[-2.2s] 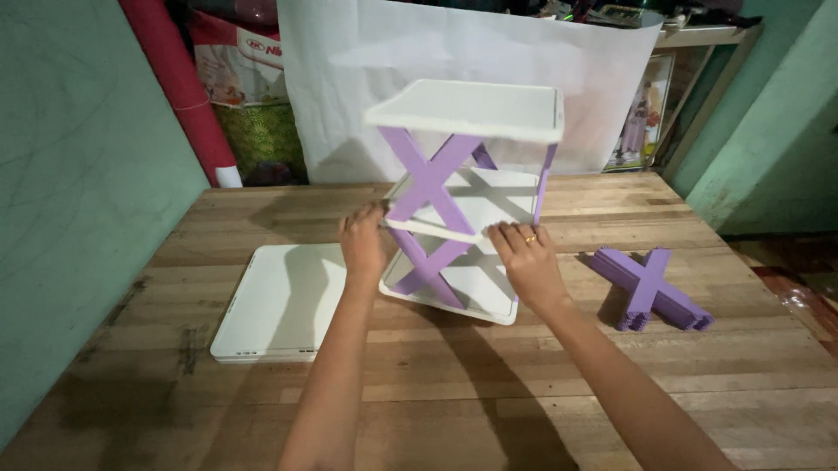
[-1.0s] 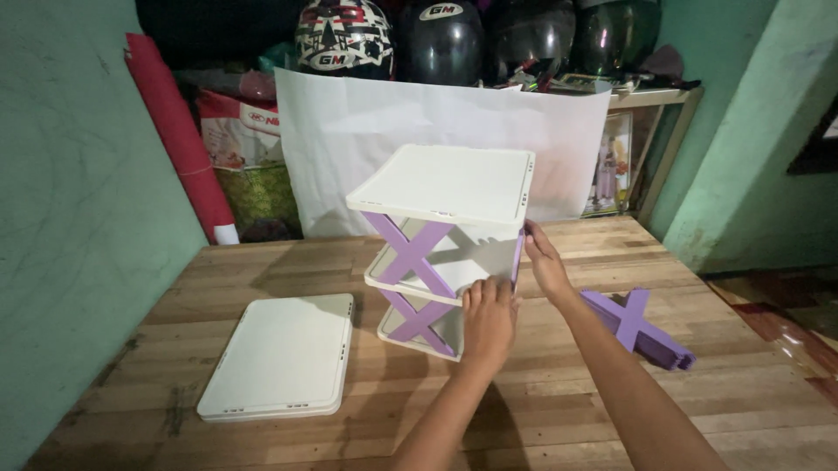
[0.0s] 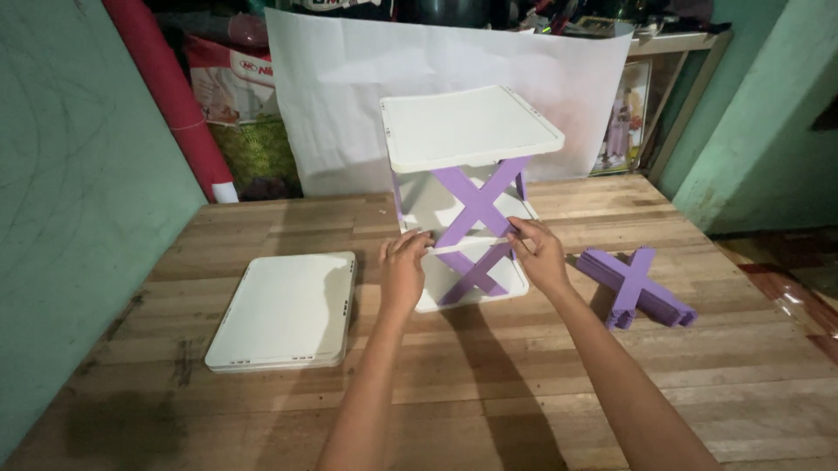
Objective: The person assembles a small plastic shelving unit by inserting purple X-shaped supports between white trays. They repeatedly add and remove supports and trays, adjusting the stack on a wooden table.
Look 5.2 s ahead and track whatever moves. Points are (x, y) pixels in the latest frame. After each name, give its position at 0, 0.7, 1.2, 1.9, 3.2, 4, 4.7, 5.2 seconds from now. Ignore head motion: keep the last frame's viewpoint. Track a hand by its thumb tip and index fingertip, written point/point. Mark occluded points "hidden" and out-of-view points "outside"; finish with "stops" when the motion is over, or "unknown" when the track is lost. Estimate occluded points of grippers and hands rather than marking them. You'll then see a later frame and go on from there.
white and purple plastic shelving unit: (467, 203) (463, 206) (464, 203) (465, 197) (453, 204) (445, 207) (446, 203) (451, 204)
left hand: (417, 251)/(429, 241) (400, 246)/(408, 240) (400, 246)/(409, 239) (457, 280)/(411, 267) (457, 294)/(426, 277) (442, 316)/(449, 293) (427, 309)/(436, 290) (433, 312)/(444, 285)
right hand: (509, 238)/(510, 218) (509, 261)/(497, 234) (520, 254)/(506, 236) (512, 299)/(536, 267) (502, 296)/(523, 266) (495, 304)/(507, 273) (491, 307)/(491, 294) (497, 304)/(498, 291)

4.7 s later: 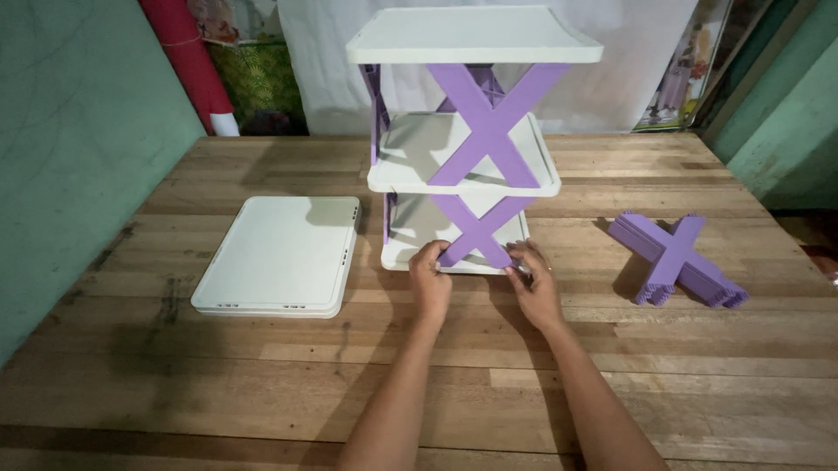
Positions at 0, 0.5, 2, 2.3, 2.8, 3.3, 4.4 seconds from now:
white and purple plastic shelving unit: (465, 147) (471, 147) (473, 143) (465, 142) (491, 150) (492, 156) (458, 182)
left hand: (433, 266)/(446, 245) (440, 270)/(455, 241) (549, 186)/(459, 171) (525, 189)/(443, 166) (456, 207)/(415, 162) (405, 202)/(398, 162) (361, 169)/(353, 153)
right hand: (505, 269)/(507, 255) (512, 266)/(514, 252) (553, 256)/(564, 234) (554, 252)/(571, 231) (569, 239)/(593, 215) (600, 224)/(618, 196) (533, 187)/(533, 180)

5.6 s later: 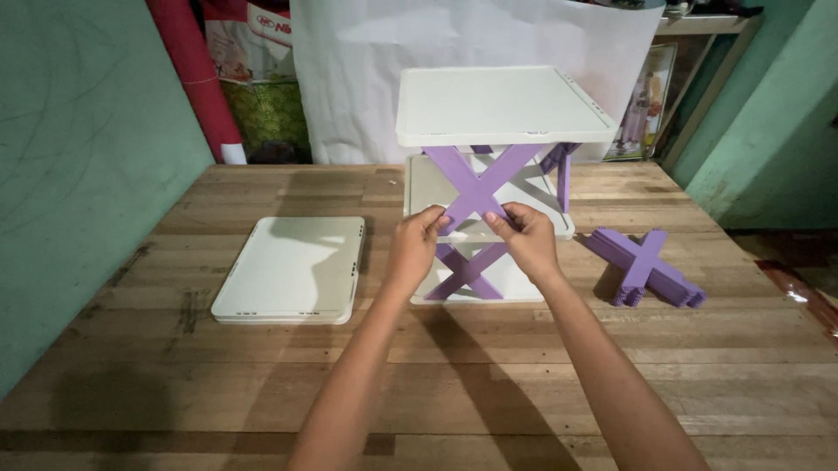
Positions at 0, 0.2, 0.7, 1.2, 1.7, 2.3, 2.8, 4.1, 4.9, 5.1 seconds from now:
white and purple plastic shelving unit: (488, 187) (490, 187) (487, 171) (482, 159) (484, 159) (484, 161) (481, 159) (482, 161) (487, 167) (488, 172)
left hand: (442, 219)/(445, 207) (444, 218)/(444, 212) (425, 151)/(440, 144) (429, 130)/(443, 121) (436, 133)/(451, 135) (439, 131)/(454, 138) (441, 129)/(452, 138) (445, 123)/(453, 148) (460, 141)/(457, 148) (466, 147)/(455, 151)
right hand: (488, 215)/(488, 219) (486, 216)/(488, 219) (535, 127)/(513, 129) (526, 125)/(502, 137) (516, 132)/(503, 150) (518, 131)/(503, 152) (516, 129)/(502, 149) (519, 120)/(504, 148) (504, 134)/(498, 152) (503, 142)/(494, 153)

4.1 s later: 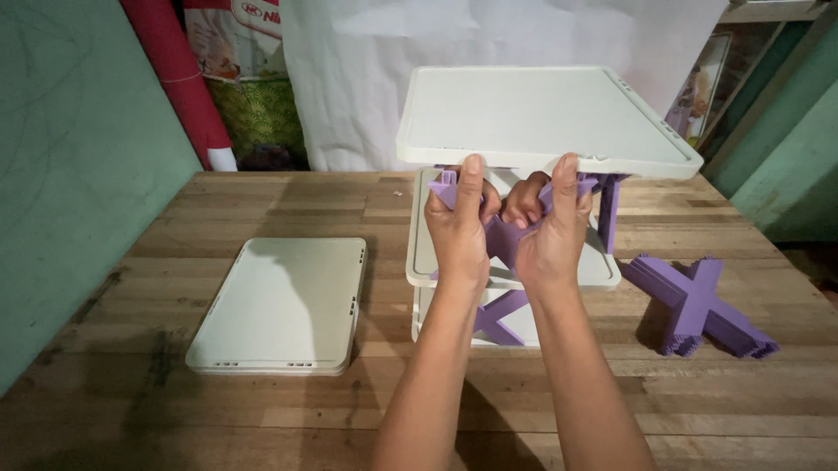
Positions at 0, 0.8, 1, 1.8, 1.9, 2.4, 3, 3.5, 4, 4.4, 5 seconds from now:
white and purple plastic shelving unit: (520, 209) (525, 214) (526, 221) (523, 233) (513, 215) (515, 220) (507, 223) (517, 220) (513, 217) (516, 223) (508, 220)
left hand: (470, 157)/(480, 189) (490, 180)/(484, 187) (498, 188)/(482, 189) (522, 268)/(469, 237) (523, 294)/(470, 266) (570, 316)/(565, 277) (489, 283)/(475, 270) (476, 272)/(466, 254) (501, 288)/(506, 274) (452, 273)/(456, 264) (458, 267)/(453, 254)
right hand: (574, 159)/(549, 191) (551, 174)/(540, 195) (549, 186)/(535, 197) (616, 251)/(623, 232) (613, 254)/(623, 229) (599, 257)/(607, 214) (555, 289)/(589, 248) (585, 279)/(622, 241) (590, 266)/(592, 236) (549, 285)/(559, 254) (554, 263)/(555, 239)

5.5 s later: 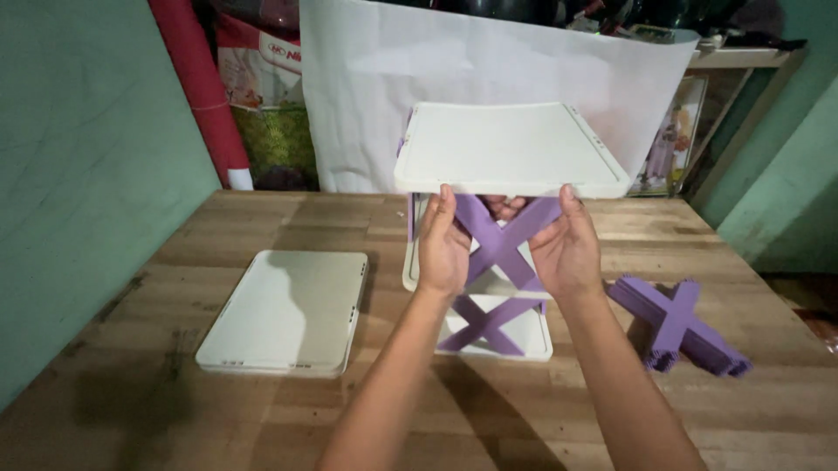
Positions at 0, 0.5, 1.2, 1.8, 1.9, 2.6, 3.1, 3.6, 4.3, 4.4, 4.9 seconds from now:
left hand: (442, 187)/(474, 191) (468, 187)/(477, 183) (472, 184)/(480, 194) (471, 179)/(482, 198) (471, 180)/(482, 200) (483, 190)/(473, 180) (487, 194)/(479, 191) (494, 207)/(483, 199) (538, 287)/(458, 260) (544, 287)/(455, 263) (530, 286)/(435, 258)
right hand: (571, 187)/(531, 187) (573, 185)/(541, 196) (569, 184)/(542, 191) (572, 181)/(546, 208) (569, 184)/(543, 205) (557, 188)/(543, 209) (553, 189)/(545, 204) (552, 205)/(541, 206) (554, 275)/(546, 261) (553, 275)/(544, 260) (546, 293)/(540, 277)

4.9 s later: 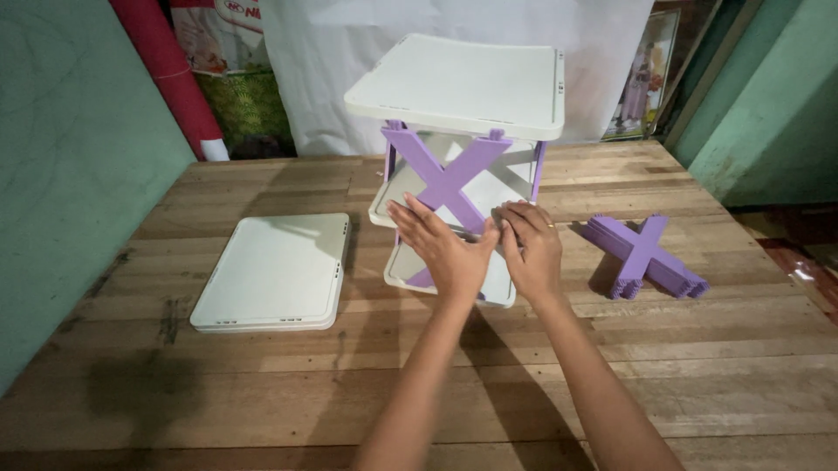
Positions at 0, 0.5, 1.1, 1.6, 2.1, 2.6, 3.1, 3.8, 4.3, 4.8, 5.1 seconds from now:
white and purple plastic shelving unit: (458, 173) (462, 175) (464, 172) (461, 171) (461, 170) (452, 172) (445, 163) (454, 156) (451, 149) stops
left hand: (492, 219)/(402, 198) (456, 224)/(397, 193) (404, 203)/(378, 171) (393, 204)/(369, 175) (438, 226)/(437, 219) (431, 225)/(424, 217) (412, 137)/(429, 129) (446, 123)/(453, 125) (446, 123)/(450, 124) (445, 120)/(449, 128) (443, 118)/(450, 131)
right hand: (506, 224)/(501, 210) (486, 233)/(478, 223) (433, 249)/(427, 229) (525, 236)/(525, 220) (510, 218)/(522, 194) (506, 215)/(511, 199) (544, 129)/(518, 117) (547, 117)/(526, 132) (544, 117)/(524, 122) (545, 118)/(523, 126) (545, 119)/(520, 129)

